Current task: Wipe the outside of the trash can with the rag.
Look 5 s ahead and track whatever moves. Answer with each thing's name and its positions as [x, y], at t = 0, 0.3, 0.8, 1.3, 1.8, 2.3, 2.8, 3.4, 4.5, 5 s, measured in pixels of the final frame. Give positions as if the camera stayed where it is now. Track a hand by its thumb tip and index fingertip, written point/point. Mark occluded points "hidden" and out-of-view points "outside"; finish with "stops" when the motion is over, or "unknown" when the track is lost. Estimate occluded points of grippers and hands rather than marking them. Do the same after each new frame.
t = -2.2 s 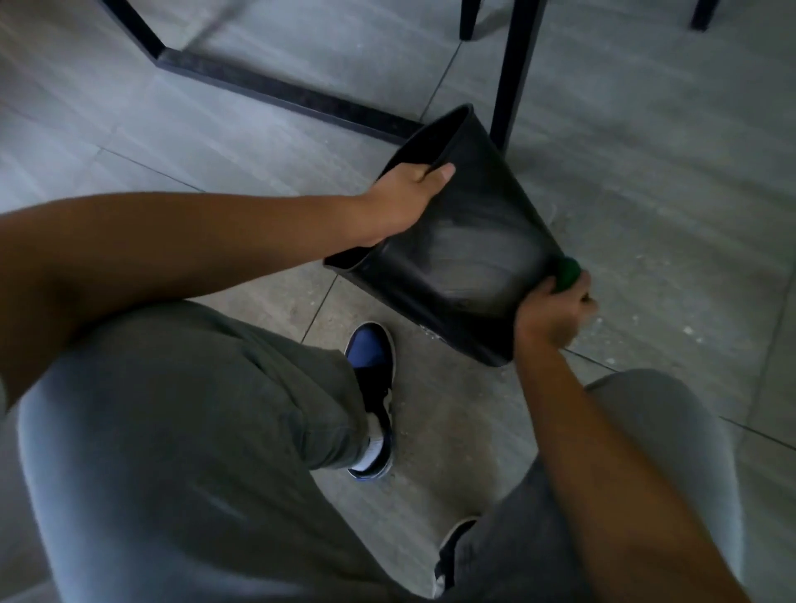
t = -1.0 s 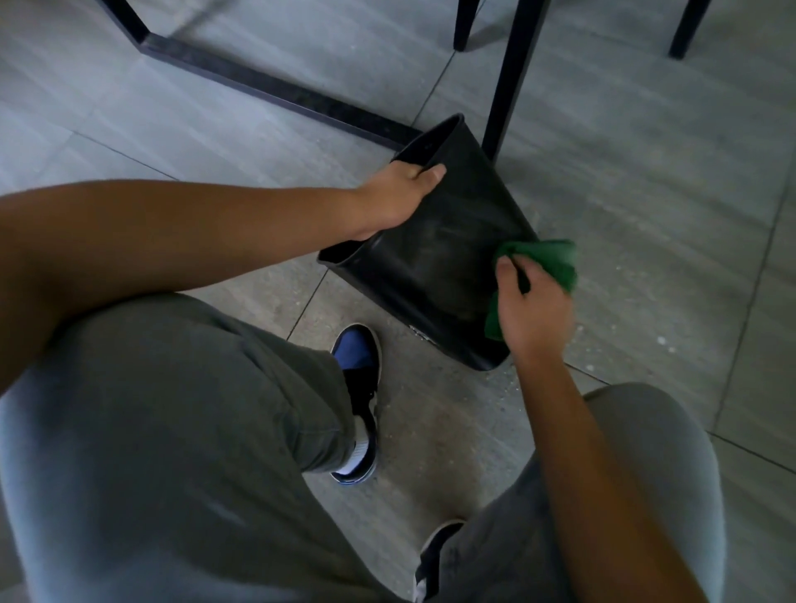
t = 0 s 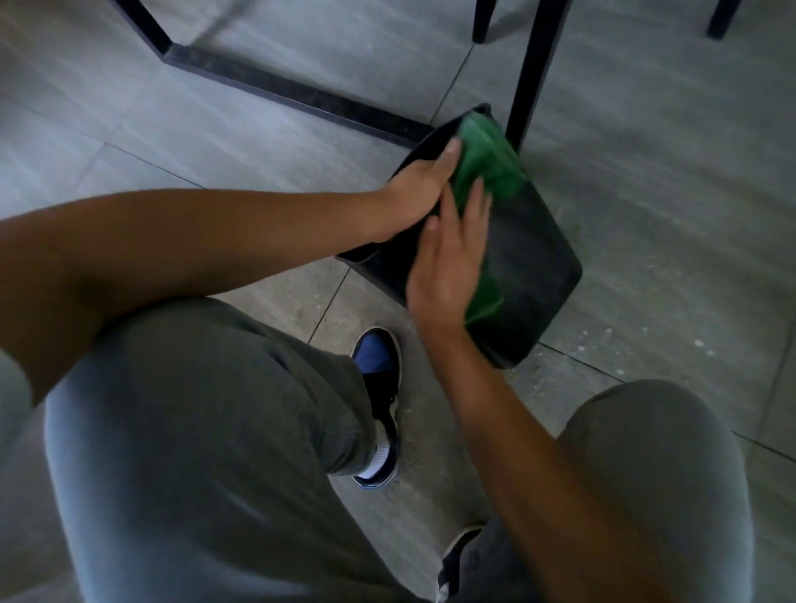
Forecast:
black plastic trash can: [473, 246] [449, 240] [453, 231] [459, 229] [461, 234] [454, 230] [459, 233] [465, 235] [472, 240] [482, 240]
green rag: [485, 199] [565, 265] [536, 231] [529, 220] [573, 253] [493, 271] [503, 358] [528, 337] [551, 324] [572, 318]
left hand: [459, 147]/[471, 181] [446, 159]/[451, 185] [451, 161]/[456, 184] [476, 153]/[479, 185] [465, 157]/[463, 185] [451, 151]/[451, 181] [453, 152]/[453, 176] [395, 312]/[413, 284] [477, 236]/[485, 209] [483, 174]/[477, 176]
right hand: [439, 219]/[452, 188] [537, 256]/[556, 240] [499, 232]/[520, 213] [490, 222]/[515, 199] [548, 263]/[566, 250] [487, 229]/[506, 215] [502, 306]/[509, 331] [570, 285]/[554, 307] [605, 276]/[582, 288] [632, 274]/[607, 284]

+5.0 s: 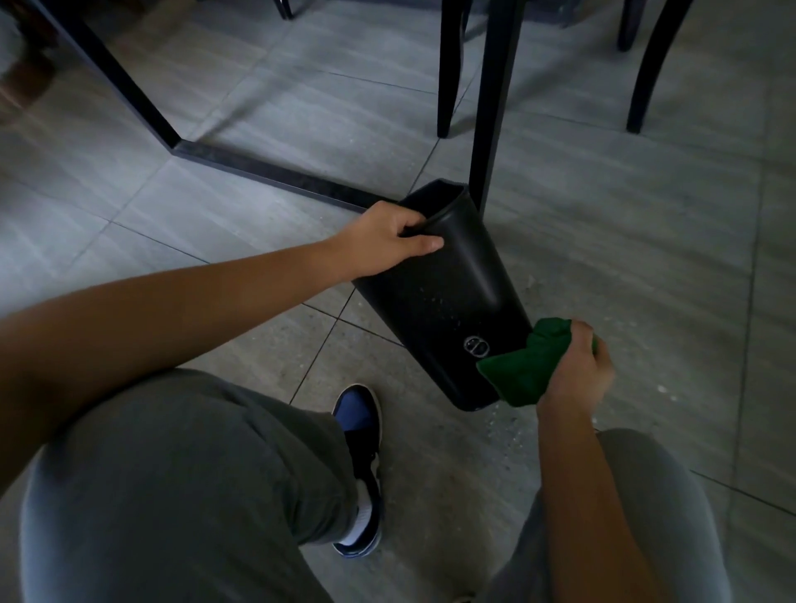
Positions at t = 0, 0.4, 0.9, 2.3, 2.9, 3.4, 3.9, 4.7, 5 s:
black plastic trash can: [442, 296] [447, 294] [435, 305] [416, 302] [428, 298] [422, 295] [437, 299] [423, 304] [442, 296]
green rag: [529, 363] [527, 363] [540, 350] [512, 333] [502, 326] [532, 333] [447, 277] [548, 334] [433, 272]
left hand: [436, 241]/[432, 243] [442, 249]/[442, 256] [445, 241]/[439, 257] [400, 217]/[398, 240] [427, 213]/[419, 243] [409, 214]/[405, 243] [410, 200]/[414, 246] [404, 224]/[393, 262] [412, 205]/[409, 255]
right hand: [573, 321]/[555, 331] [550, 331]/[558, 327] [566, 333]/[561, 324] [500, 328]/[512, 317] [484, 316]/[509, 300] [534, 329]/[535, 320] [409, 263]/[418, 261] [538, 321]/[550, 327] [395, 249]/[403, 249]

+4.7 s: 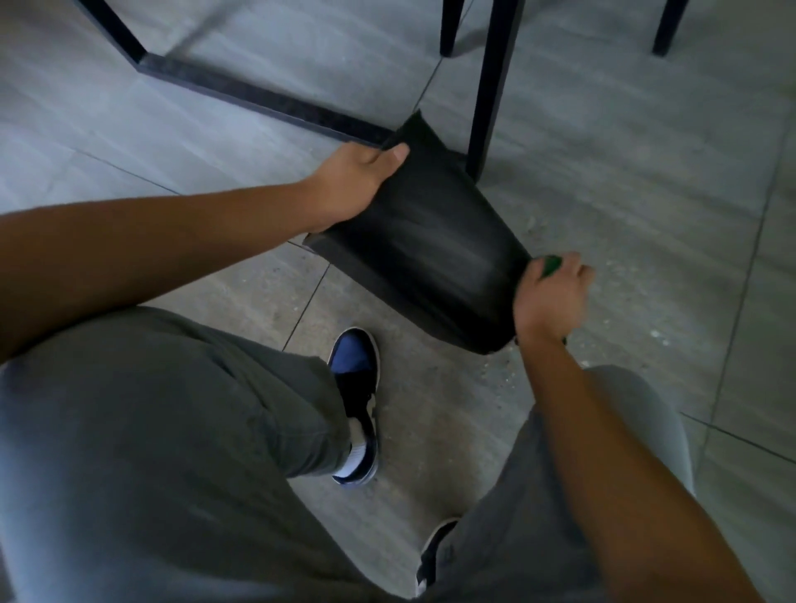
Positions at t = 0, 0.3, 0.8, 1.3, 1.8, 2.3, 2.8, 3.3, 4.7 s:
black plastic trash can: [423, 239] [444, 230] [454, 236] [443, 228] [440, 219] [443, 221] [435, 230] stops
green rag: [551, 274] [435, 202] [444, 222] [427, 240] [439, 234] [409, 202] [521, 239] [516, 245] [496, 293]
left hand: [404, 147]/[391, 193] [414, 123]/[409, 183] [414, 152]/[403, 187] [401, 140]/[400, 178] [381, 142]/[384, 179] [393, 143]/[394, 182] [394, 159]/[396, 191] [412, 153]/[409, 188] [414, 141]/[413, 182]
right hand: [542, 259]/[553, 266] [394, 175]/[403, 175] [400, 189]/[410, 193] [388, 219]/[400, 219] [398, 209]/[410, 205] [394, 173]/[410, 167] [535, 193]/[558, 197] [532, 202]/[550, 190] [493, 243]/[507, 241]

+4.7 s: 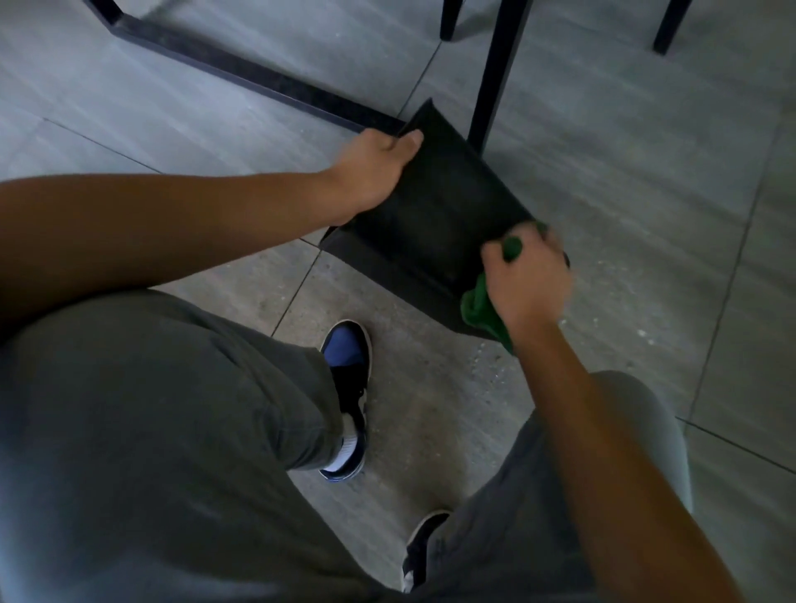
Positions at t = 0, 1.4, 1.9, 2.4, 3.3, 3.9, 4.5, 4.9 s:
black plastic trash can: [438, 226] [443, 223] [440, 211] [440, 222] [435, 220] [433, 206] [414, 207] [409, 204]
green rag: [495, 292] [484, 228] [476, 168] [483, 157] [517, 266] [499, 265] [518, 194] [481, 172]
left hand: [419, 131]/[415, 174] [430, 132]/[405, 174] [436, 116]/[422, 160] [435, 121]/[416, 164] [430, 125]/[408, 165] [423, 109]/[409, 146] [434, 120]/[431, 146] [450, 102]/[464, 132]
right hand: [495, 241]/[508, 240] [458, 247]/[500, 190] [455, 178]/[506, 125] [458, 165]/[501, 127] [501, 275]/[528, 240] [485, 282]/[514, 244] [514, 171]/[532, 134] [443, 88]/[470, 96]

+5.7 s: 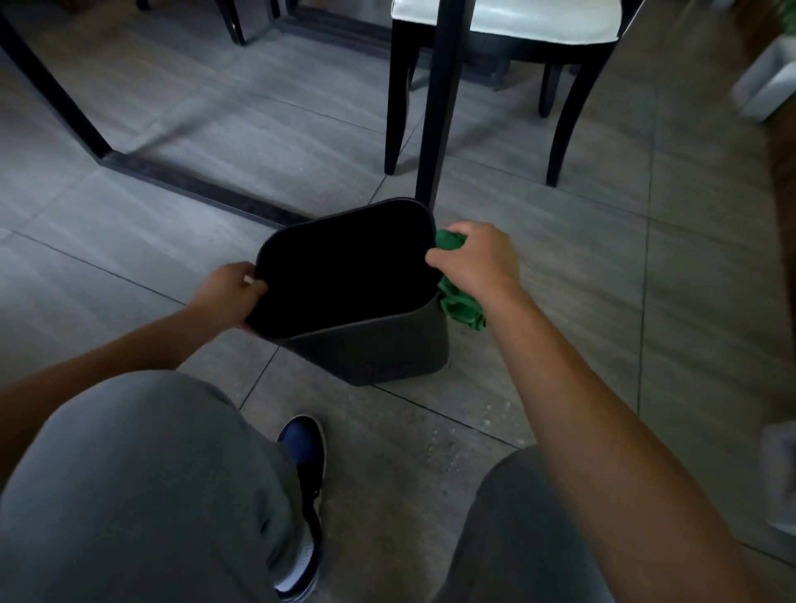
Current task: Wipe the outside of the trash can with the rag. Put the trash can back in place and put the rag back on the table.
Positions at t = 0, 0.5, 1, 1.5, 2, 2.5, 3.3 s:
green rag: [458, 280] [468, 266] [384, 232] [353, 110] hidden hidden hidden
left hand: [260, 284]/[260, 284] [279, 250]/[275, 250] [355, 196]/[391, 224] [322, 44]/[323, 55] unknown
right hand: [427, 253]/[440, 231] [455, 261]/[468, 238] [392, 222]/[384, 162] [365, 43]/[368, 131] unknown

